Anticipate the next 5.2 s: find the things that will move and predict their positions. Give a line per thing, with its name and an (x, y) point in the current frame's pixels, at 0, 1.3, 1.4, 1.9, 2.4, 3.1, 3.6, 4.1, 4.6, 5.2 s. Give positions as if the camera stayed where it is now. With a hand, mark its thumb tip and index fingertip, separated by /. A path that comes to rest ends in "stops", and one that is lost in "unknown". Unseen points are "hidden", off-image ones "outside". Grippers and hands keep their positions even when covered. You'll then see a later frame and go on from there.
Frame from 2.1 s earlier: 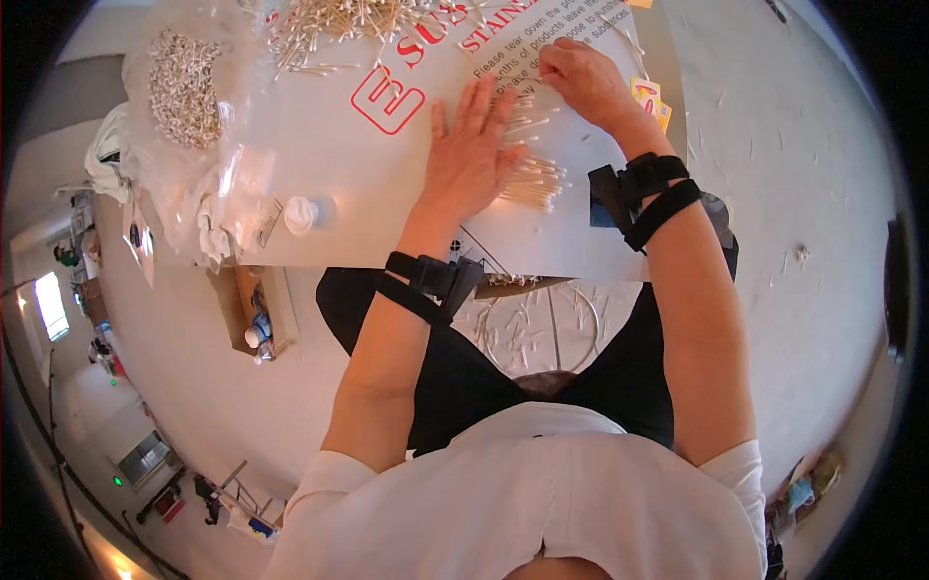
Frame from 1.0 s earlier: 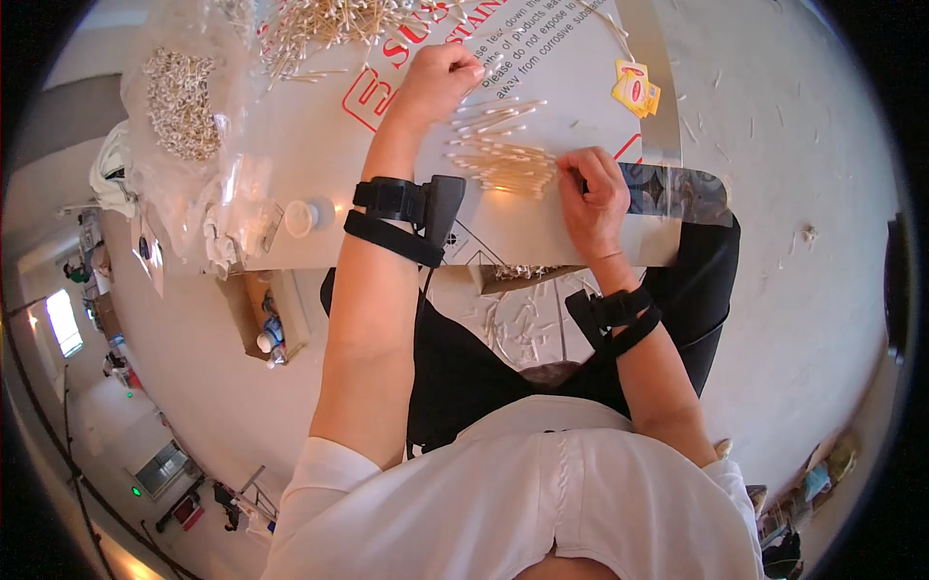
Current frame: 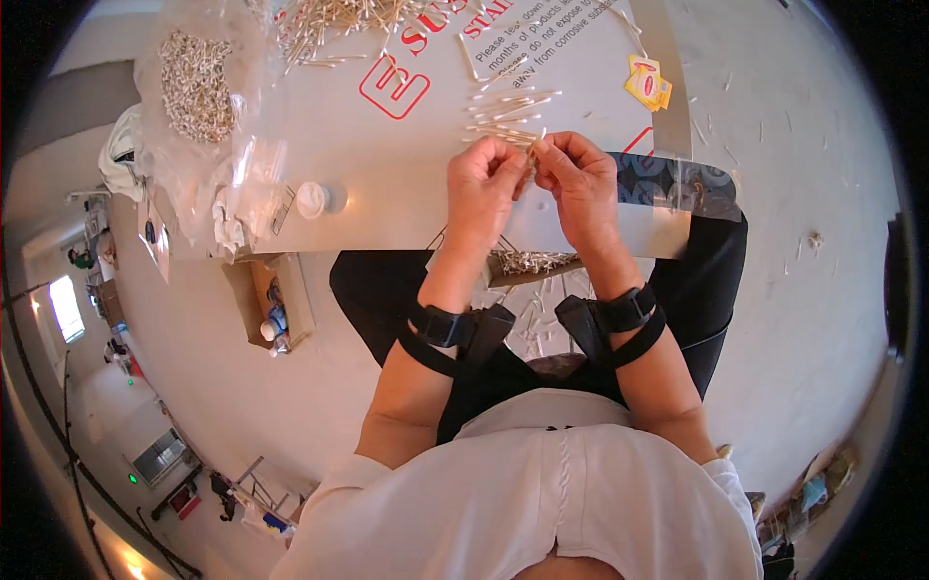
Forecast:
single cotton swab: (534, 154) (557, 120) (567, 121) stops
left hand: (522, 155)/(520, 167) (493, 246)/(491, 241) (486, 250)/(483, 245) (398, 85)/(385, 96) (472, 60)/(463, 56) (472, 62)/(472, 55) (491, 49)/(486, 44) (453, 69)/(466, 60) (502, 48)/(506, 43) (439, 35)/(429, 42)
right hand: (537, 142)/(536, 150) (570, 116)/(561, 119) (565, 186)/(563, 188) (549, 231)/(551, 225) (554, 214)/(554, 209) (604, 146)/(605, 138) (605, 147)/(605, 141) (600, 143)/(602, 138) (603, 147)/(604, 139) (536, 53)/(532, 36)

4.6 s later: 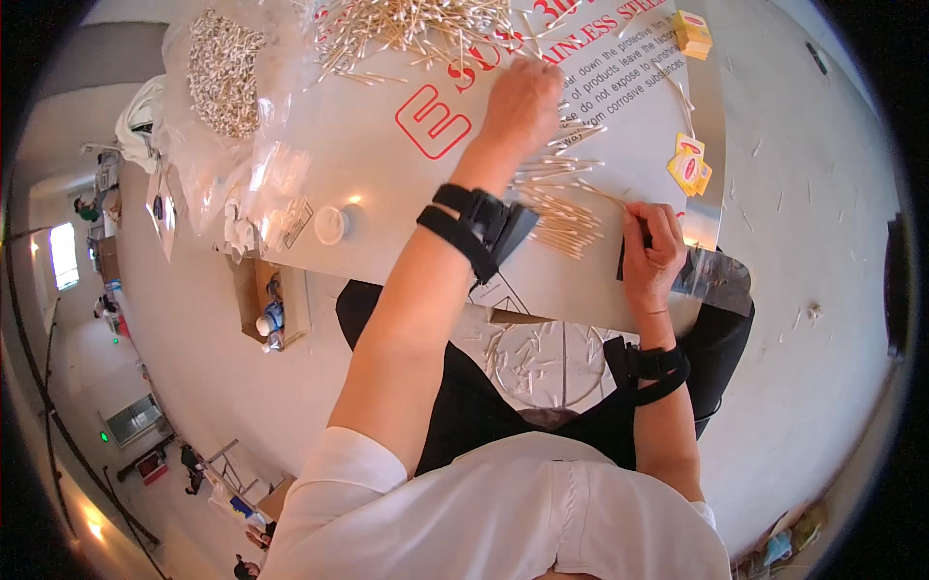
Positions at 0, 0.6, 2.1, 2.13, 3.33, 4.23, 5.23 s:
left hand: (549, 94)/(554, 89) (486, 67)/(473, 72) (543, 145)/(549, 105) (546, 152)/(549, 107) (554, 161)/(543, 107) (542, 132)/(549, 113) (497, 178)/(476, 128)
right hand: (632, 219)/(634, 212) (585, 111)/(585, 93) (626, 139)/(622, 126) (630, 146)/(627, 132) (648, 171)/(645, 142) (612, 208)/(605, 188) (645, 194)/(643, 174)

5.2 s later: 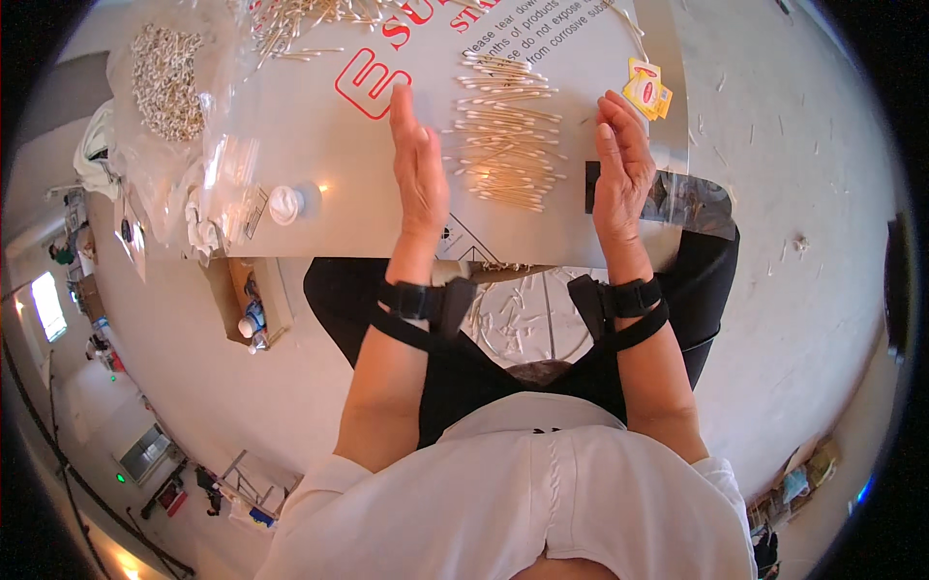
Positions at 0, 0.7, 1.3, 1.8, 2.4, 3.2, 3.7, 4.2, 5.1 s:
left hand: (441, 126)/(416, 82) (493, 98)/(454, 47) (437, 144)/(419, 101) (555, 191)/(530, 121) (552, 185)/(511, 120) (563, 195)/(533, 129) (465, 147)/(431, 106) unknown
right hand: (603, 123)/(598, 104) (580, 68)/(567, 42) (604, 127)/(591, 95) (628, 158)/(610, 129) (617, 180)/(606, 148) (610, 161)/(597, 128) (616, 125)/(602, 94) (586, 69)/(573, 43) (601, 68)/(582, 44)

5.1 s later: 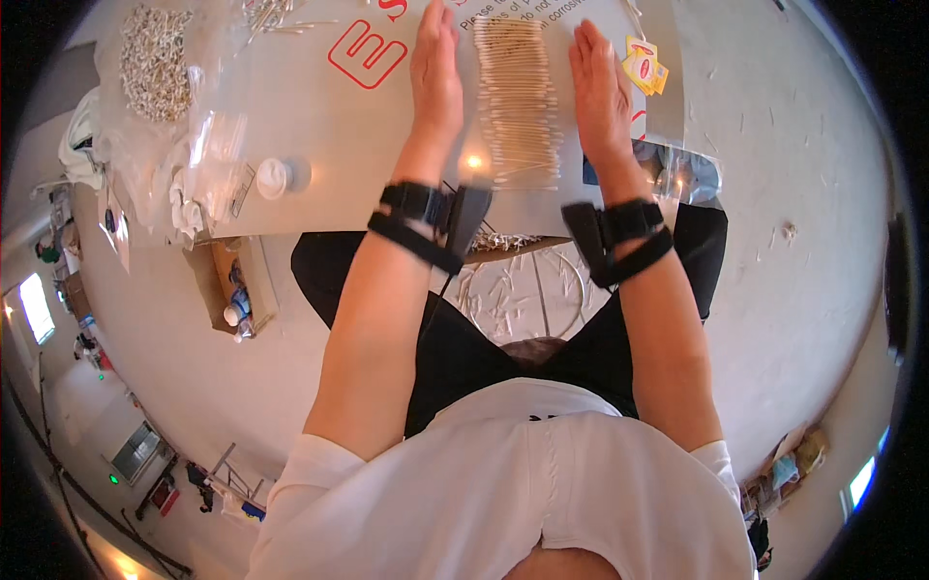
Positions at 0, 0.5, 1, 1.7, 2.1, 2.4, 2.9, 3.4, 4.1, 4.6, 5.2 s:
bunch of cotton swabs: (518, 101) (520, 104) (528, 99) (524, 97) (522, 107) (522, 98) (521, 82) stops
single cotton swab: hidden hidden hidden hidden hidden hidden hidden hidden (518, 114) (516, 114) (472, 156)
left hand: (440, 40)/(443, 10) (476, 107)/(457, 63) (565, 83)/(520, 19) (493, 112)/(448, 58) (543, 201)/(521, 140) unknown
right hand: (601, 44)/(581, 22) (588, 116)/(583, 81) (612, 139)/(595, 111) (603, 148)/(592, 113) (618, 175)/(608, 147) (600, 186)/(598, 165) (576, 187)/(580, 168) (565, 134)/(569, 102) (568, 141)/(566, 121) (550, 136)/(544, 125) (553, 137)/(543, 126)

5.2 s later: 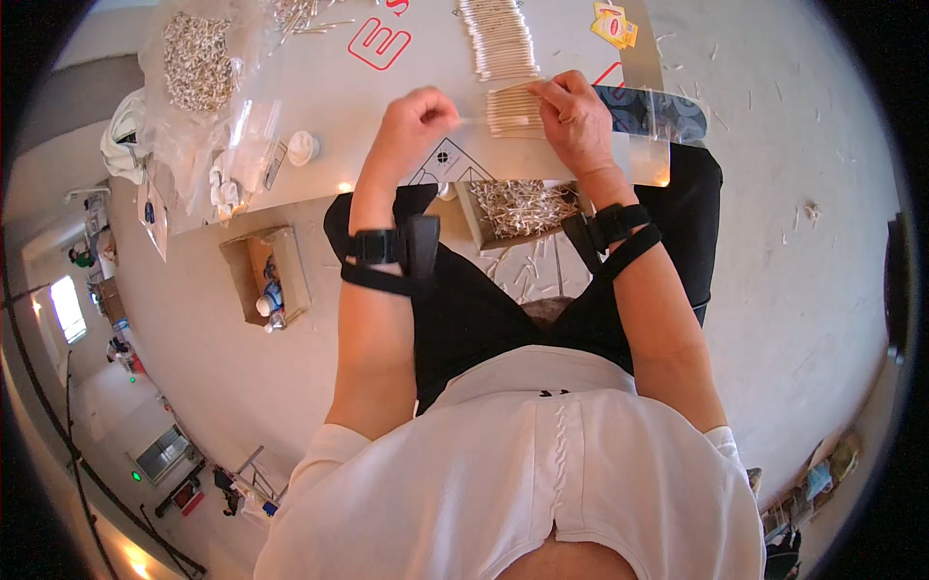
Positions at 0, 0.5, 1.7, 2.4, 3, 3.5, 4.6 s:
left hand: (454, 121)/(449, 120) (521, 139)/(506, 95) (471, 48)/(447, 28) (493, 145)/(468, 99) (527, 146)/(493, 90) (515, 141)/(482, 82) (510, 62)/(467, 18)
right hand: (543, 99)/(533, 90) (565, 105)/(564, 94) (557, 57)/(557, 36) (627, 135)/(618, 125) (557, 185)/(558, 195) (545, 235)/(550, 241) (551, 217)/(551, 216)

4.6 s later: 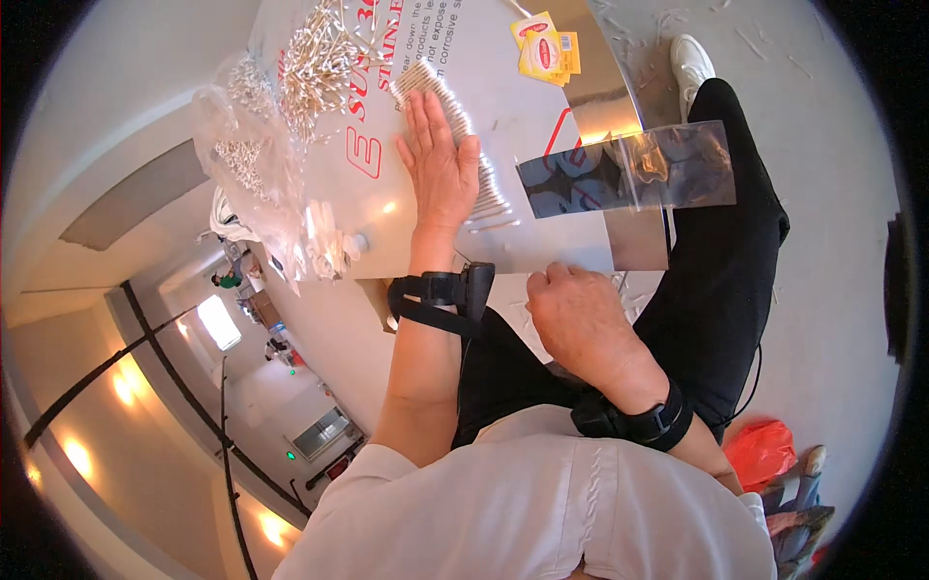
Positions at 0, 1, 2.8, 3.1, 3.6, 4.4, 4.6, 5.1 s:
left hand: (474, 135)/(420, 95) (403, 205)/(411, 156) (507, 179)/(446, 145) (521, 232)/(465, 191) (528, 226)/(476, 185) (519, 193)/(471, 152) (527, 203)/(475, 161) (545, 209)/(486, 157)
right hand: (546, 304)/(548, 300) (563, 176)/(560, 142) (545, 169)/(535, 106) (568, 218)/(577, 161) unknown

